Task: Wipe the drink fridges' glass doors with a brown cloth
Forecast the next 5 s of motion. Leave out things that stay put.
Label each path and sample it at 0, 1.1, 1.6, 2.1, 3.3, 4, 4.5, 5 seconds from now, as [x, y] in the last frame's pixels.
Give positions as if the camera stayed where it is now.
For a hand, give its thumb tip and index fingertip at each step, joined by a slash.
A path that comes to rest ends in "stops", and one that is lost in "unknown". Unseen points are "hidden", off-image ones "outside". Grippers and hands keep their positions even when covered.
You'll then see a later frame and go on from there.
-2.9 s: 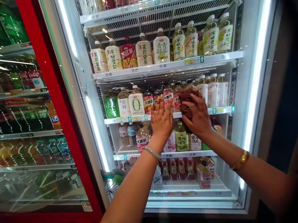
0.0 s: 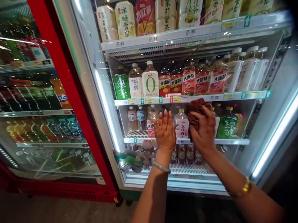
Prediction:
brown cloth: [197, 110] [190, 133] [197, 138] [204, 137] [230, 135] [218, 138] [223, 137] [235, 137]
left hand: [173, 125]/[170, 112] [180, 139]/[178, 127] [183, 141]/[181, 130] [186, 141]/[182, 130] [192, 144]/[195, 132] [202, 144]/[200, 130] [211, 147]/[213, 133] [222, 147]/[223, 133]
right hand: [191, 125]/[191, 116] [193, 146]/[187, 139] [200, 150]/[192, 143] [203, 148]/[197, 141] [223, 147]/[227, 134] [216, 153]/[214, 139] [220, 152]/[219, 140] [234, 151]/[231, 139]

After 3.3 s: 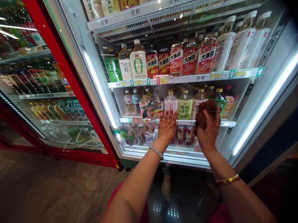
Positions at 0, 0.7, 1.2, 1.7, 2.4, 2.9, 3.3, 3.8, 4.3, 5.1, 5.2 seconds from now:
brown cloth: [205, 113] [196, 117] [201, 116] [211, 116] [248, 116] [246, 112] [260, 114] [246, 116] [249, 122] [233, 124] [219, 121]
left hand: [174, 123]/[176, 112] [182, 122]/[181, 110] [189, 125]/[193, 112] [200, 125]/[203, 113] [211, 127]/[217, 113] [226, 126]/[232, 113] [234, 130]/[241, 117] [233, 132]/[237, 118] [227, 132]/[232, 118] [213, 133]/[217, 119] [208, 132]/[211, 119]
right hand: [199, 124]/[201, 111] [193, 130]/[192, 118] [197, 129]/[197, 119] [209, 128]/[208, 117] [237, 128]/[239, 115] [236, 123]/[241, 115] [250, 126]/[250, 116] [241, 132]/[240, 119] [240, 134]/[244, 122] [223, 134]/[227, 122] [211, 132]/[212, 122]

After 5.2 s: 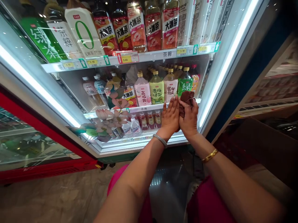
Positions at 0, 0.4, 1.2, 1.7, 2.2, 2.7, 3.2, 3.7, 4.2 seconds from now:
brown cloth: [187, 100] [175, 105] [166, 106] [152, 106] [152, 101] [140, 104] [143, 96] [124, 107] [116, 113]
left hand: [179, 112]/[181, 100] [163, 113]/[162, 100] [145, 116]/[143, 103] [137, 120]/[136, 107] [135, 121]/[134, 108] [133, 117]/[129, 102] [121, 116]/[116, 102] [118, 118]/[115, 105] [113, 123]/[110, 111]
right hand: [182, 112]/[182, 102] [171, 116]/[170, 106] [166, 112]/[163, 102] [153, 113]/[148, 104] [151, 107]/[150, 96] [142, 114]/[135, 103] [139, 111]/[135, 98] [127, 121]/[119, 111] [122, 123]/[113, 116]

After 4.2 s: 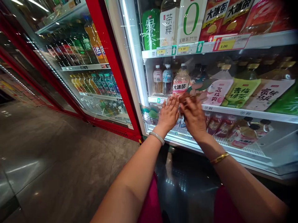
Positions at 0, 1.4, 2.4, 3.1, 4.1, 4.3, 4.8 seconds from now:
brown cloth: [187, 102] [161, 106] [160, 98] [160, 114] [198, 111] [217, 109] [211, 114]
left hand: [178, 111]/[178, 99] [155, 109]/[155, 95] [147, 112]/[147, 98] [160, 122]/[160, 110] [192, 124]/[194, 112] [206, 125]/[211, 111] [204, 129]/[210, 114]
right hand: [188, 113]/[183, 104] [163, 113]/[158, 111] [159, 107]/[154, 104] [164, 120]/[159, 119] [196, 125]/[191, 117] [214, 122]/[213, 111] [203, 131]/[208, 119]

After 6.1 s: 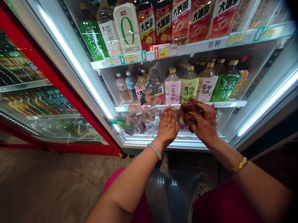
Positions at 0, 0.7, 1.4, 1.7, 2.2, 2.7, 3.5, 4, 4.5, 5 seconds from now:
brown cloth: [190, 111] [197, 114] [205, 112] [229, 107] [228, 109] [223, 113] [252, 111] [234, 110] [247, 108] [257, 113]
left hand: [176, 123]/[176, 108] [186, 118]/[185, 101] [196, 124]/[199, 107] [202, 123]/[209, 107] [207, 125]/[214, 108] [209, 125]/[218, 108] [213, 126]/[226, 109] [220, 127]/[230, 110] [230, 126]/[239, 107] [229, 130]/[242, 112]
right hand: [190, 120]/[188, 113] [199, 118]/[195, 111] [201, 120]/[202, 110] [218, 111]/[229, 102] [222, 116]/[225, 108] [218, 118]/[220, 112] [240, 114]/[243, 110] [233, 117]/[233, 110] [241, 114]/[241, 110] [255, 114]/[257, 112]

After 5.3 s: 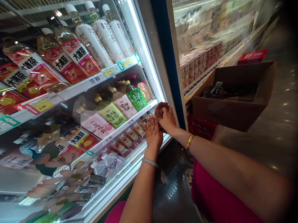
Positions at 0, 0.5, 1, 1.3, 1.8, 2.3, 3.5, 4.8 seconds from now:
brown cloth: [161, 111] [150, 115] [135, 111] [159, 103] [148, 99] [136, 104] hidden outside
left hand: [158, 130]/[155, 116] [153, 132]/[146, 119] [138, 129]/[131, 115] [137, 128]/[129, 113] [131, 126]/[122, 113] [126, 132]/[114, 118] [93, 147]/[69, 136] outside
right hand: [160, 114]/[162, 112] [150, 122]/[150, 118] [139, 120]/[134, 114] [156, 104]/[159, 94] [144, 108]/[146, 97] [133, 114]/[132, 103] unknown

